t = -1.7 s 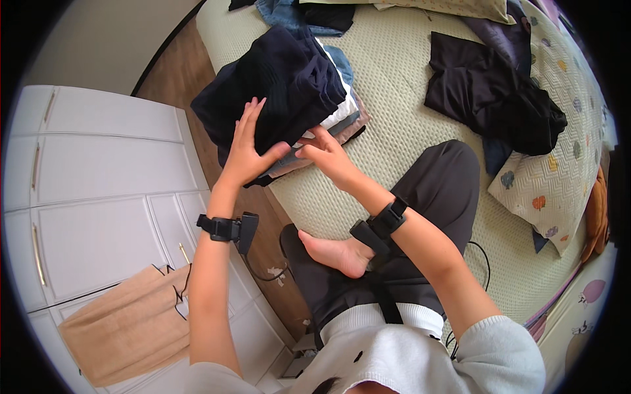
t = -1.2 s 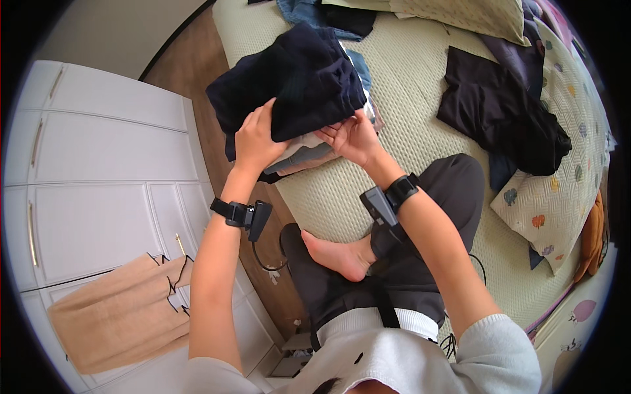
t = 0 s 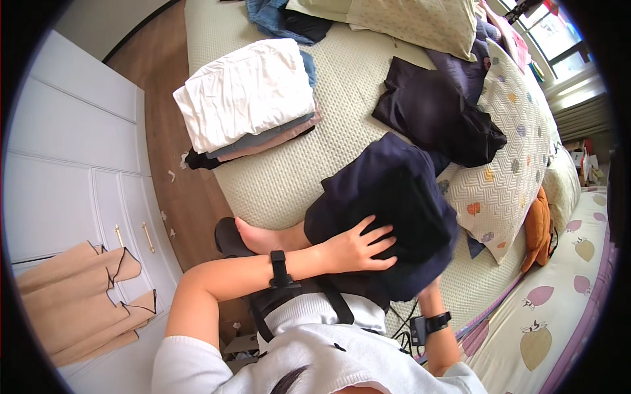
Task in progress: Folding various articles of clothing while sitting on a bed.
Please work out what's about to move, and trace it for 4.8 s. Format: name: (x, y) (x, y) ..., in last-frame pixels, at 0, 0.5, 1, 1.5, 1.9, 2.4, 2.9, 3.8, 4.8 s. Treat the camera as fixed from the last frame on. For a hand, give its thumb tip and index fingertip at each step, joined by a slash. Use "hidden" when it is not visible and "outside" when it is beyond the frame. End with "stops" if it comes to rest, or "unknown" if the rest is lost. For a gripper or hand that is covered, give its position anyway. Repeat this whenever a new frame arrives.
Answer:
stack of folded navy and black clothes: (386, 212) (392, 212) (397, 215) (385, 217) (384, 218) (386, 219) (385, 218) (383, 221) (393, 230)
left hand: (376, 261)/(394, 259) (367, 248)/(382, 219) (345, 202)/(350, 186) (331, 192)/(329, 174) (272, 95)/(258, 69) (268, 80)/(258, 63) (277, 148)/(277, 108) (326, 265)/(318, 254) (396, 198)/(394, 160)

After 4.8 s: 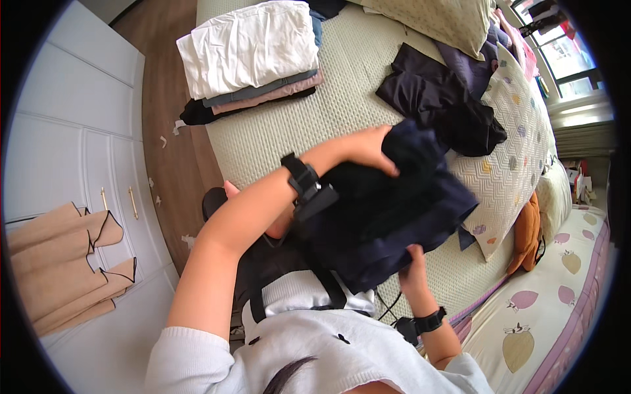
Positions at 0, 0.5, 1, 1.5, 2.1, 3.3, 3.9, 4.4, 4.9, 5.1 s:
stack of folded navy and black clothes: (386, 207) (380, 203) (357, 131) (248, 45) (250, 47) (252, 42) (246, 39) (246, 39) (247, 41) (250, 46)
left hand: (393, 172)/(393, 135) (343, 187)/(336, 149) (307, 115)/(296, 81) (214, 30)/(216, 10) (238, 33)/(238, 10) (244, 20)/(238, 9) (236, 11)/(236, 15) (275, 38)/(272, 19) (291, 61)/(296, 44) (275, 60)/(277, 44)
right hand: (409, 244)/(406, 235) (434, 243)/(416, 226) (419, 178)/(419, 160) (266, 63)/(274, 61) (271, 77)/(280, 69) (293, 100)/(285, 95) (324, 27)/(323, 22) (294, 25)/(289, 25) (297, 4)/(299, 10) outside/(308, 1)

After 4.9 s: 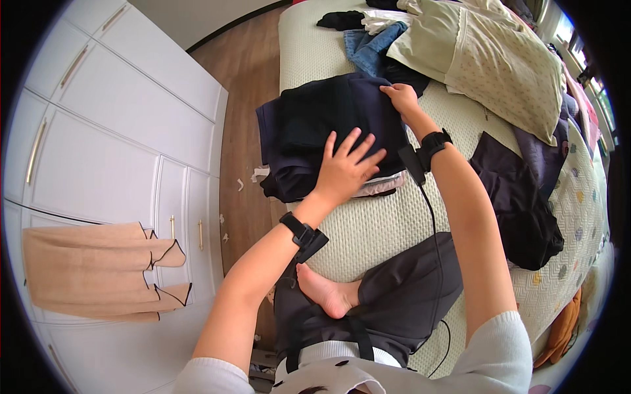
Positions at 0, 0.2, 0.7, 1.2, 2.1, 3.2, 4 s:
black shorts: (518, 202) (518, 202) (518, 202) (518, 202) (515, 200) (399, 256) (342, 280)
left hand: (375, 169)/(381, 151) (359, 174)/(362, 155) (345, 132)/(331, 107) (333, 167)/(300, 116) (299, 286)/(296, 268) (359, 313)/(361, 282) (244, 272)/(249, 264)
right hand: (382, 88)/(384, 94) (396, 86)/(393, 87) (349, 131)/(350, 104) (386, 201)/(388, 155) (566, 222)/(569, 209) (445, 291)/(448, 267) (417, 343)/(415, 337)

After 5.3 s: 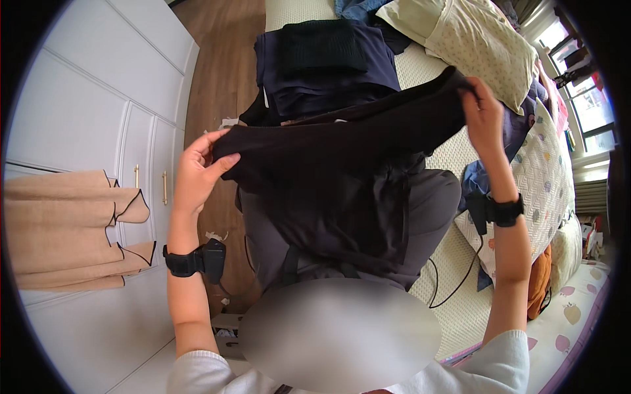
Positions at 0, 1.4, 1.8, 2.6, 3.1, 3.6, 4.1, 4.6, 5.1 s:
black shorts: (340, 172) (353, 202) (349, 208) (351, 217) (350, 209) (347, 210) (350, 207) (348, 201) (349, 202)
left hand: (238, 159)/(232, 133) (246, 198)/(259, 165) (237, 229)/(261, 202) (249, 257)/(259, 265) (247, 210)/(253, 212) (268, 191)/(250, 193) (320, 183)/(313, 178) (338, 220)/(338, 185) (350, 222)/(352, 197)
right hand: (463, 93)/(460, 83) (455, 198)/(448, 169) (462, 229)/(438, 203) (471, 231)/(456, 237) (452, 213)/(443, 206) (423, 190)/(430, 183) (373, 190)/(383, 178) (354, 220)/(357, 189) (376, 202)/(377, 201)

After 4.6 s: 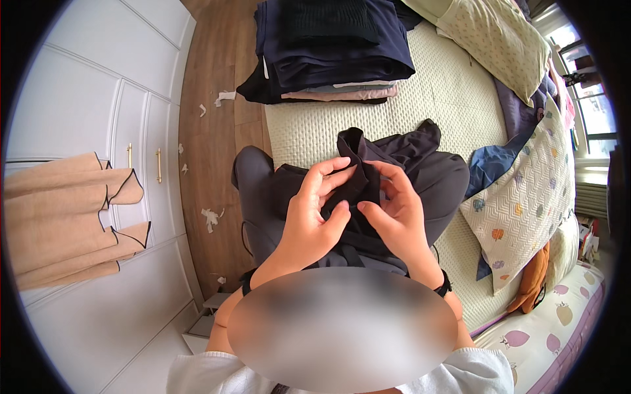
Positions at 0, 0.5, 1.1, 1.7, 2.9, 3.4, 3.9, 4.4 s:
black shorts: (357, 182) (357, 183) (361, 189) (359, 191) (358, 180) (357, 181) (346, 187) (359, 122)
left hand: (345, 203)/(346, 164) (357, 205)/(360, 177) (304, 173)/(301, 165) (251, 155)/(256, 156) (367, 218)/(368, 204) (369, 227)/(378, 213) (375, 233)/(384, 230) (373, 165)/(353, 134)
right hand: (362, 203)/(367, 169) (385, 184)/(386, 183) (430, 181)/(442, 174) (455, 204)/(444, 187) (384, 194)/(375, 188) (380, 186)/(377, 195) (369, 176)/(367, 181) (360, 32)/(350, 48)

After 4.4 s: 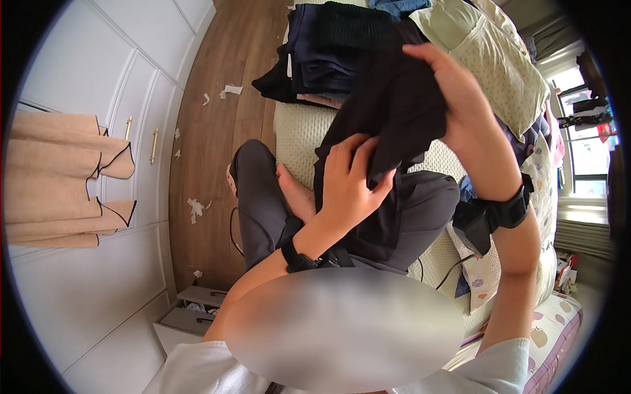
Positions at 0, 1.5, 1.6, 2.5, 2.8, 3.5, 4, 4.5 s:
black shorts: (385, 128) (477, 151) (489, 157) (475, 128) (413, 94) (327, 41) (412, 198) (389, 210)
left hand: (384, 170)/(374, 139) (362, 177)/(365, 151) (369, 179)/(371, 152) (360, 159)/(371, 136) (271, 71)/(272, 54) unknown
right hand: (405, 53)/(392, 64) (565, 156)/(557, 132) (567, 159)/(560, 136) (567, 131)/(562, 118) (558, 119)/(552, 109) (502, 63)/(487, 53) (506, 174)/(499, 169) (488, 220)/(485, 218)

